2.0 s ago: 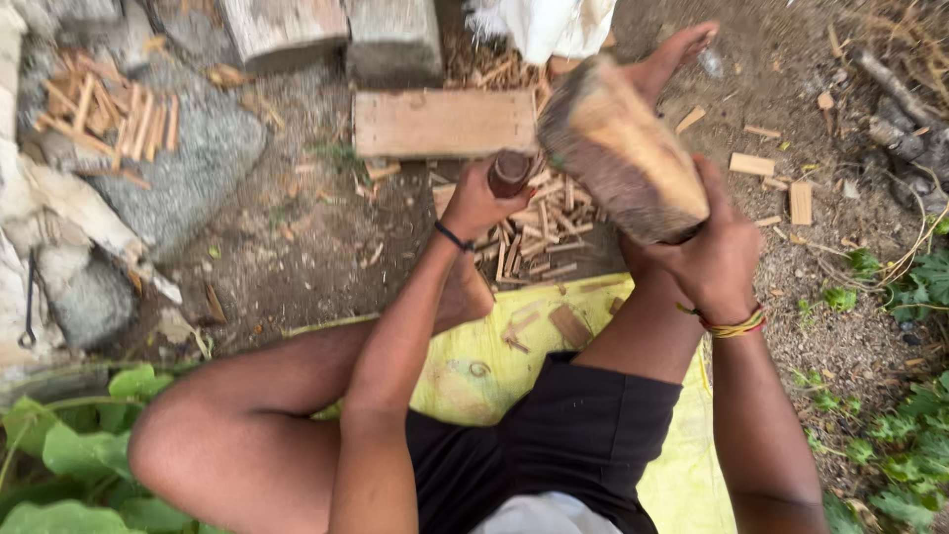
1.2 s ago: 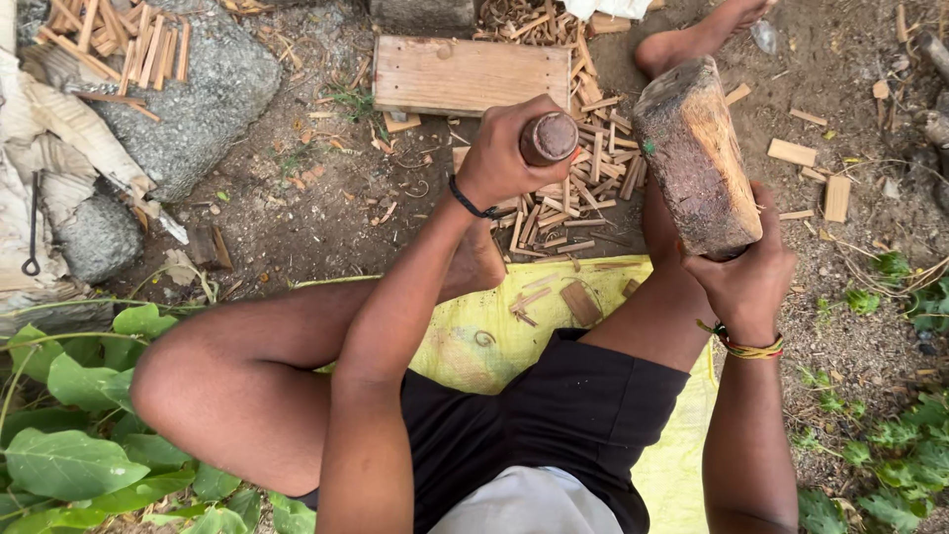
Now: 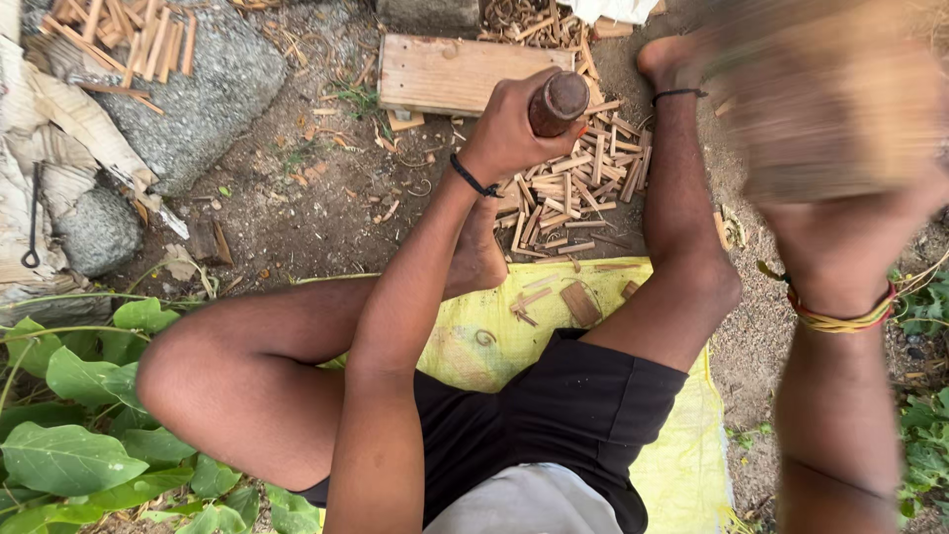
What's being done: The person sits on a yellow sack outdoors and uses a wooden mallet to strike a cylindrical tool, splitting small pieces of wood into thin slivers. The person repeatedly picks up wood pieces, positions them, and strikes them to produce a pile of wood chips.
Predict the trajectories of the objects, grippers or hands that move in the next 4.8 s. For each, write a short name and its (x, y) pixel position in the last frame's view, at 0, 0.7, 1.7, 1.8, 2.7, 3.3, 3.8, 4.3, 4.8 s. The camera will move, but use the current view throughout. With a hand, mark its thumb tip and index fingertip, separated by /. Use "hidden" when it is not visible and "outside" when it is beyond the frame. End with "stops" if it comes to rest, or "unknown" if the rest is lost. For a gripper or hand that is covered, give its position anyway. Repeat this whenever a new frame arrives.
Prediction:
wooden mallet: (823, 104) (644, 122) (805, 132) (830, 133) (812, 136) (642, 132) (606, 134) (577, 164) (698, 191)
chisel with round wooden handle: (558, 104) hidden (507, 112) (531, 101) (573, 125) hidden hidden hidden (482, 149)
left hand: (575, 137)/(563, 106) (544, 160)/(527, 111) (537, 133)/(524, 109) (563, 128)/(548, 96) (586, 151)/(580, 107) (562, 166)/(540, 104) (533, 145)/(538, 108) (504, 152)/(480, 115) (515, 159)/(503, 152)
right hand: (750, 178)/(821, 114) (697, 193)/(769, 75) (753, 232)/(867, 173) (753, 230)/(860, 181) (738, 227)/(863, 160) (712, 189)/(773, 100) (679, 181)/(736, 80) (680, 213)/(677, 117) (700, 277)/(778, 205)

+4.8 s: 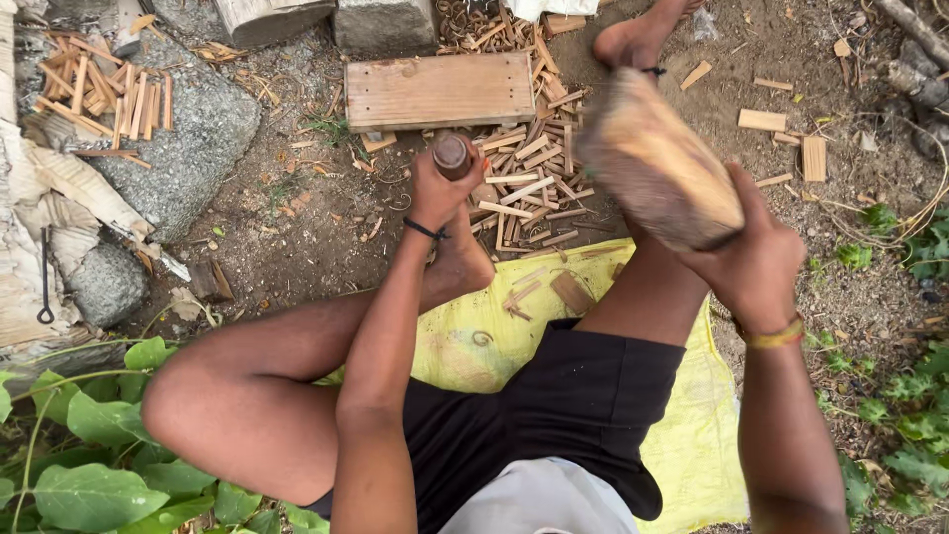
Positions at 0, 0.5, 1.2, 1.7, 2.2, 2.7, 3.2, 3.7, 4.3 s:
wooden mallet: (664, 166) (759, 352) (725, 371) stops
chisel with round wooden handle: (451, 154) (521, 129) (557, 172) (352, 176) (350, 174) (394, 180) (385, 182) (388, 174) (418, 193)
left hand: (483, 160)/(471, 154) (560, 139)/(539, 121) (596, 164)/(580, 140) (371, 160)/(355, 155) (371, 162)/(361, 165) (421, 176)/(408, 173) (411, 175)/(398, 173) (417, 167)/(404, 165) (450, 190)/(437, 183)
right hand: (673, 248)/(734, 167) (718, 396)/(752, 391) (745, 360)/(780, 363) (517, 216)/(525, 169) (539, 138)/(564, 109) (526, 197)/(533, 129) (561, 151)/(577, 125) (567, 143)/(574, 146) (539, 199)/(569, 160)

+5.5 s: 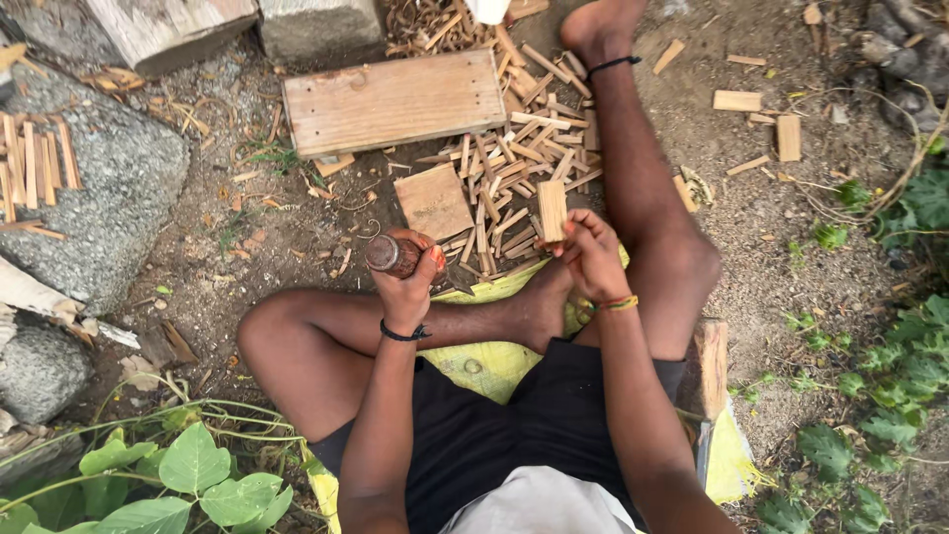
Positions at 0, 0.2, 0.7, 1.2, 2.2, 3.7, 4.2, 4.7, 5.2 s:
wooden mallet: (710, 377) (710, 377) (710, 377) (710, 377) (710, 377) (710, 383) (700, 377) (700, 378) (868, 326)
chisel with round wooden handle: (397, 255) (417, 242) (578, 330) (705, 448) (381, 220) (463, 193) (395, 151) (463, 165) (445, 188)
small flat wood piece: (552, 209) (581, 249) (659, 293) (761, 349) (453, 234) hidden (437, 234) hidden hidden
left hand: (435, 251)/(420, 246) (460, 245)/(446, 238) (617, 356)/(607, 313) (700, 456)/(754, 442) (403, 232)/(389, 182) (502, 202)/(474, 171) (452, 170)/(433, 153) (492, 195)/(473, 147) (486, 201)/(457, 173)
right hand: (570, 223)/(565, 218) (579, 262)/(570, 239) (560, 350)/(571, 342) (685, 283)/(676, 285) (454, 227)/(451, 215) (714, 356)/(724, 366) (658, 409)/(731, 390) (665, 408)/(724, 396) (842, 318)/(895, 309)

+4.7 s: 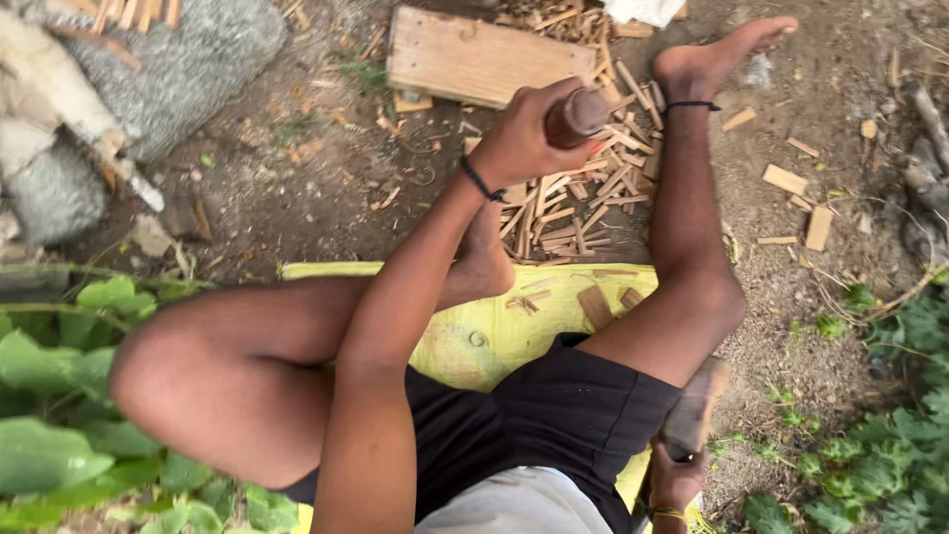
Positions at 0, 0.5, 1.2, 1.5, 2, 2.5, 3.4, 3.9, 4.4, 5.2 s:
wooden mallet: (692, 415) (888, 377) (897, 216) (665, 139) (811, 60) (855, 66) (669, 131) (722, 128) (690, 174) (761, 152)
chisel with round wooden handle: (575, 119) (554, 133) (576, 137) (550, 135) (561, 120) (552, 124) (541, 151) (536, 163) (539, 153) (548, 128)
left hand: (593, 152)/(589, 105) (587, 154)/(569, 122) (592, 169)/(590, 125) (585, 168)/(575, 107) (580, 153)/(571, 118) (578, 148)/(572, 94) (551, 183)/(544, 154) (553, 187)/(540, 146) (523, 182)/(517, 159) (579, 147)/(563, 118)
right hand: (659, 428)/(716, 432) (868, 347)/(915, 351) (836, 213)/(886, 195) (714, 196)/(796, 135) (740, 172)/(817, 100) (754, 162)/(893, 85) (651, 192)/(694, 104) (657, 180)/(721, 103) (616, 214)/(676, 128) (646, 221)/(735, 153)

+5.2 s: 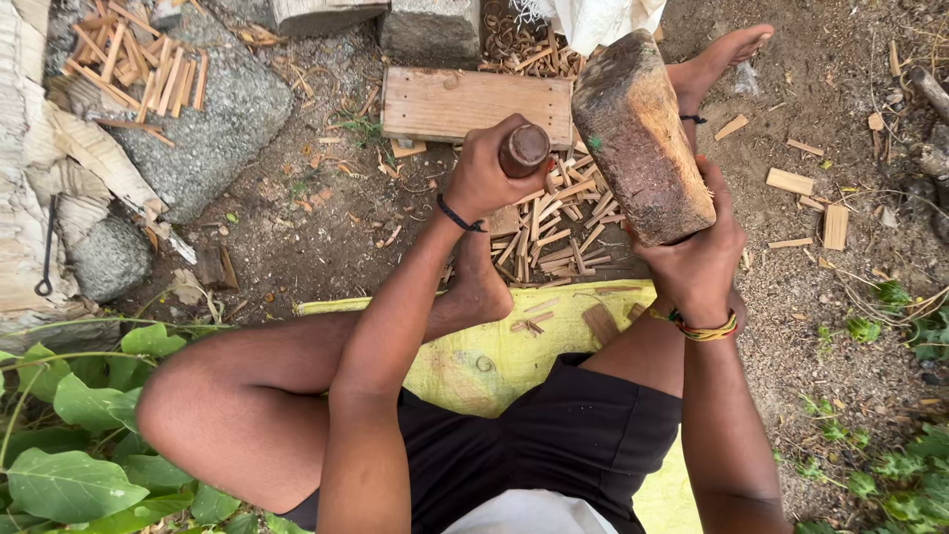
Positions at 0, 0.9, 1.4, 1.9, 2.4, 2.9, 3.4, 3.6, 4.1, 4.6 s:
wooden mallet: (645, 144) (561, 141) (531, 150) (589, 198) (522, 253) stops
chisel with round wooden handle: (523, 150) hidden hidden (476, 188) (410, 185) (351, 195) (384, 194) (400, 199) (403, 197) (414, 187)
left hand: (554, 164)/(537, 140) (548, 188)/(536, 155) (525, 205)/(515, 184) (511, 206)/(498, 192) (454, 175)/(428, 163) (406, 176)/(383, 168) (440, 187)/(416, 172) (451, 189)/(429, 177) (451, 188)/(430, 175) (456, 183)/(436, 171)
right hand: (627, 228)/(701, 157) (636, 180)/(687, 98) (629, 187)/(638, 105) (631, 281)/(658, 217) (604, 296)/(608, 281) (489, 208)/(486, 203) (514, 195)/(514, 177) (512, 184)/(503, 181) (494, 211)/(493, 212) (497, 206)/(499, 206)

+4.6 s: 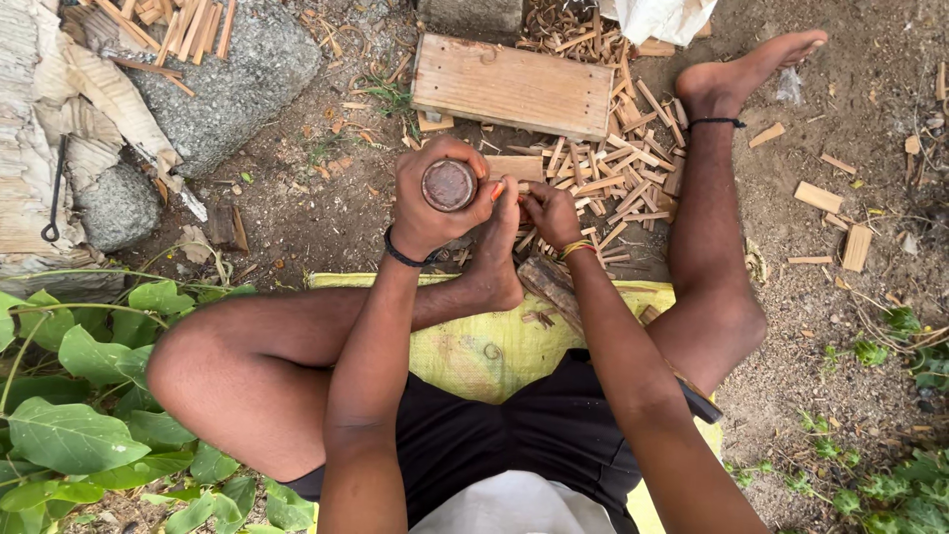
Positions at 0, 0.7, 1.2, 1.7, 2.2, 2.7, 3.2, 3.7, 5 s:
wooden mallet: (556, 292) (556, 292) (601, 312) (599, 304) (689, 254) (925, 247) (816, 172) (800, 283) (818, 437)
chisel with round wooden handle: (449, 185) (456, 181) (548, 170) (559, 157) (582, 149) (567, 156) (557, 154) hidden (584, 156)
left hand: (495, 185)/(475, 170) (508, 180)/(491, 164) (586, 175)/(576, 157) (593, 178)/(576, 155) (605, 174)/(600, 129) (590, 179)/(582, 143) (584, 185)/(571, 157) (561, 194)/(536, 152) (604, 176)/(592, 148)
right hand: (524, 200)/(526, 200) (585, 246)/(593, 217) (606, 374)/(627, 312) (618, 356)/(634, 325) (697, 321)/(762, 272) (852, 238)/outside (779, 205)/(900, 139) (726, 206)/(811, 134) (730, 443)/(795, 429)

